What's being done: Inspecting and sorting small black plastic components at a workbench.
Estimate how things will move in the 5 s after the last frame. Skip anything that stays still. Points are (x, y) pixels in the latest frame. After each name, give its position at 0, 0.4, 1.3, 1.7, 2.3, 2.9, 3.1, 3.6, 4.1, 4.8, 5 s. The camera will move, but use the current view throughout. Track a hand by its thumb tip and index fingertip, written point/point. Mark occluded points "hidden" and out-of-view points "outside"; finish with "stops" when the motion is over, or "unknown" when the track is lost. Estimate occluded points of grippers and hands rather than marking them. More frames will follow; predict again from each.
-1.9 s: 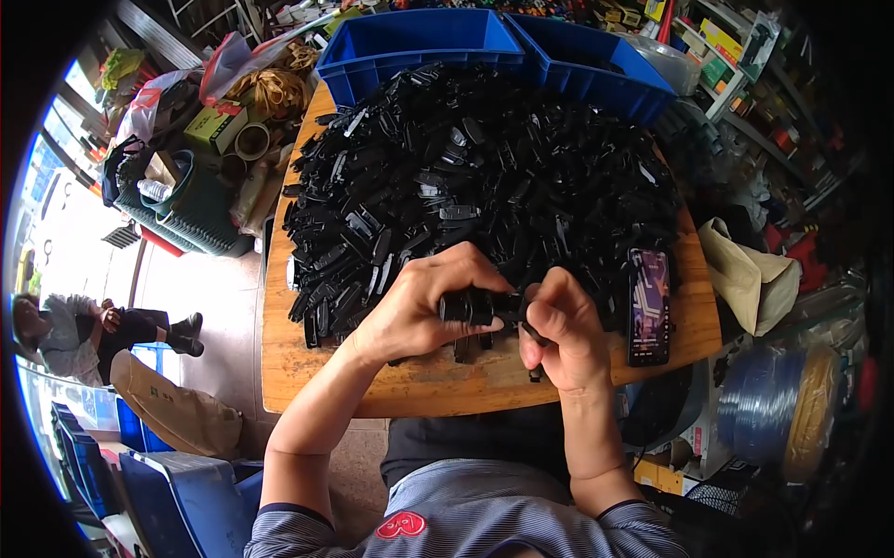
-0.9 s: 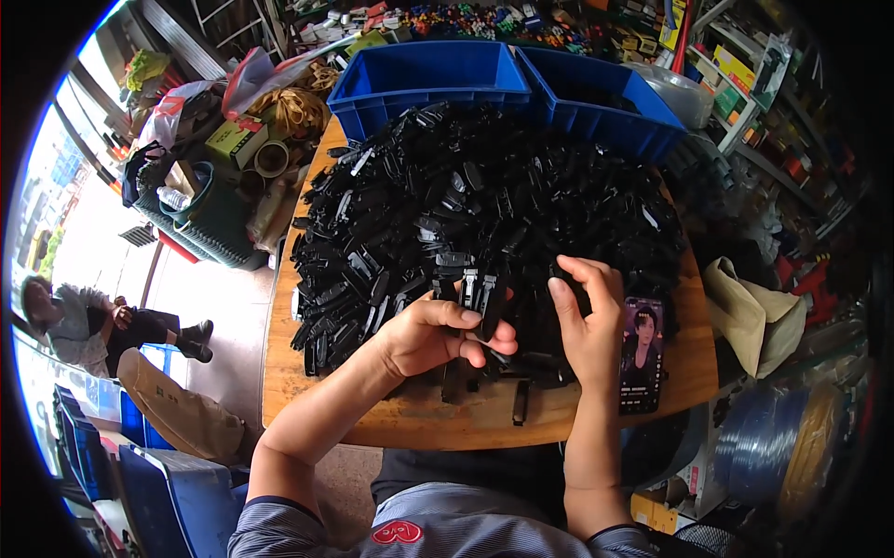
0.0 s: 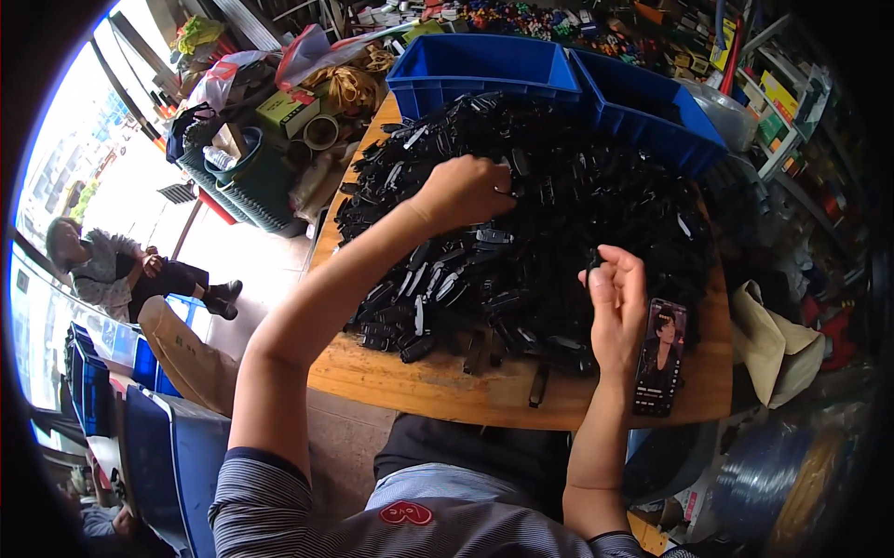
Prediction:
bunch of black plastic clips: hidden hidden (503, 297) (499, 311) (493, 304) (393, 298) (408, 314) (441, 348) (457, 383) (403, 271) (377, 228)
small black plastic piece: (538, 385) (538, 385) (538, 385) (538, 385) (538, 385) (547, 377) (549, 383) (561, 362) hidden hidden hidden
left hand: (506, 202)/(501, 186) (478, 225)/(478, 209) (497, 306)/(505, 289) (493, 322)/(501, 292) (490, 292)/(510, 294) (429, 304)/(424, 292) (438, 356)/(443, 339) (470, 358)/(485, 331) (475, 398)/(488, 364) (423, 293)/(430, 254) (408, 244)/(410, 223)
right hand: (601, 270)/(602, 251) (604, 261)/(589, 246) (535, 297)/(533, 285) (525, 306)/(521, 298) (507, 300)/(518, 268) (535, 396)/(548, 383) (544, 400)/(551, 382) (556, 376)/(554, 342) (506, 389)/(502, 374) (562, 334)/(568, 317) (499, 280)/(490, 257)

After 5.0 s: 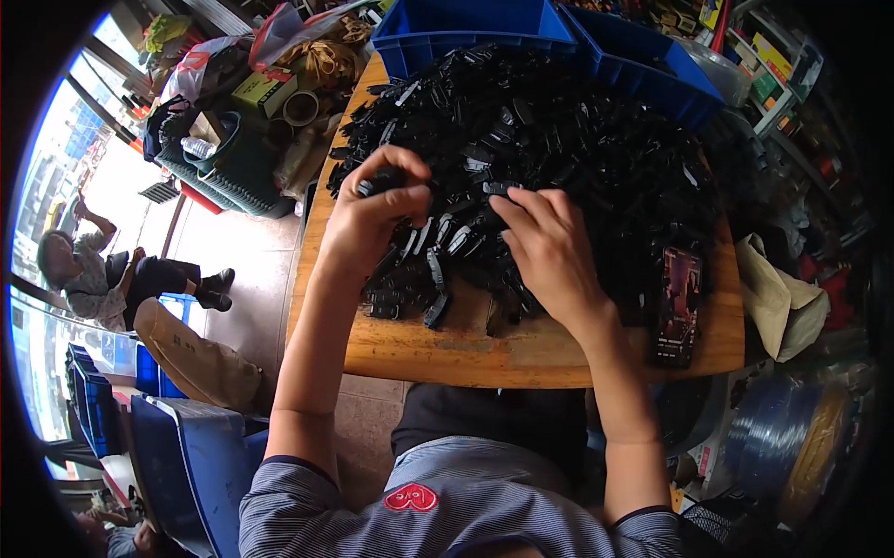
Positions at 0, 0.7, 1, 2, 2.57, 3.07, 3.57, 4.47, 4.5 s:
bunch of black plastic clips: (383, 183) (475, 288) (482, 299) (504, 326) (604, 30) hidden hidden hidden hidden
bunch of black plastic clips: hidden hidden hidden hidden hidden hidden (472, 309) (491, 341) (492, 343)
left hand: (419, 197)/(419, 174) (492, 308)/(485, 270) (506, 327)/(493, 285) (533, 353)/(526, 321) outside/(616, 11) (452, 257)/(440, 254) (456, 315)/(453, 303) (496, 356)/(498, 323) (495, 357)/(496, 323)
right hand: (516, 232)/(506, 208) (525, 283)/(516, 271) (530, 297)/(520, 280) (528, 321)/(528, 297) (593, 273)/(603, 265) (622, 273)/(628, 265) (535, 321)/(541, 295) (525, 341)/(508, 329) (527, 342)/(508, 328)

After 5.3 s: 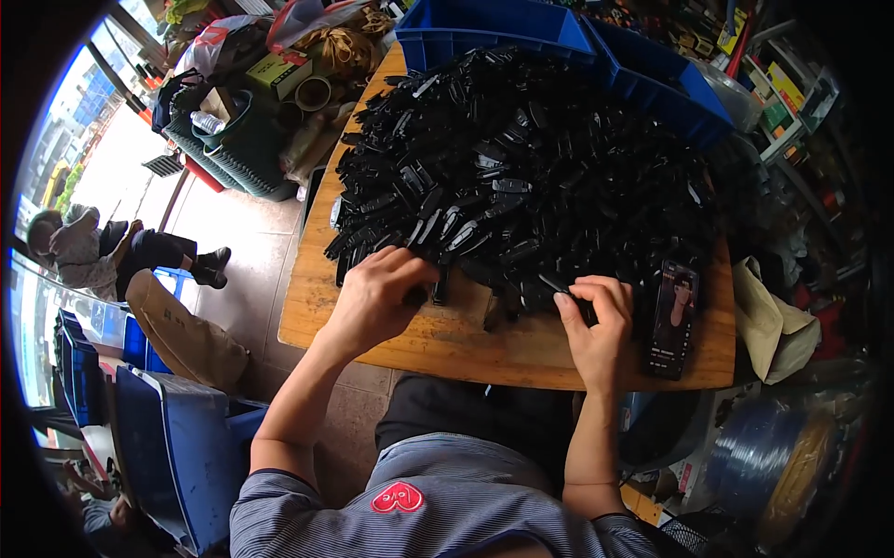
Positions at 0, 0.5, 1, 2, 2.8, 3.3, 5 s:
bunch of black plastic clips: (415, 296) (484, 298) (505, 292) (490, 320) (405, 212) hidden (471, 300)
small black plastic piece: (556, 285) (570, 290) (569, 283) (526, 331) hidden hidden hidden
small black plastic piece: hidden hidden hidden hidden hidden (602, 300) (535, 298)
left hand: (418, 295)/(425, 278) (501, 313)/(505, 276) (516, 306)/(521, 296) (501, 336)/(507, 300) (433, 228)/(430, 205) (462, 246)/(466, 224) (460, 299)/(465, 279)
right hand: (565, 297)/(578, 293) (556, 305)/(570, 287) (548, 288)/(545, 266) (535, 315)/(523, 302) (581, 293)/(572, 278) (580, 290)/(591, 276) (525, 299)/(531, 290)

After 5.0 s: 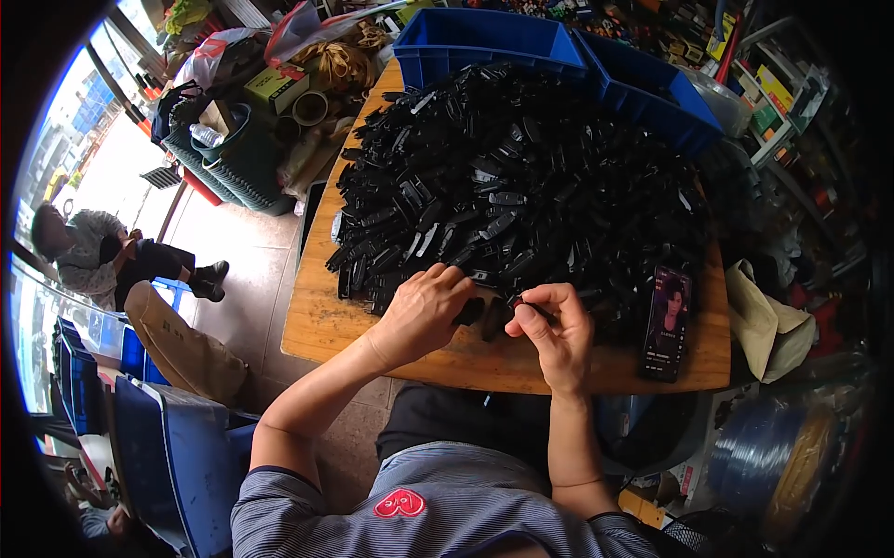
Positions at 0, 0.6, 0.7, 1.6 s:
bunch of black plastic clips: (469, 311) (464, 339) (464, 342) (580, 118)
small black plastic piece: (531, 307) (509, 339) (508, 341) hidden
left hand: (458, 310)/(463, 292) (490, 347)/(483, 327) (490, 348)/(483, 329) (599, 132)/(601, 113)
right hand: (521, 309)/(527, 299) (527, 328)/(515, 323) (525, 330)/(511, 322) (571, 284)/(587, 262)

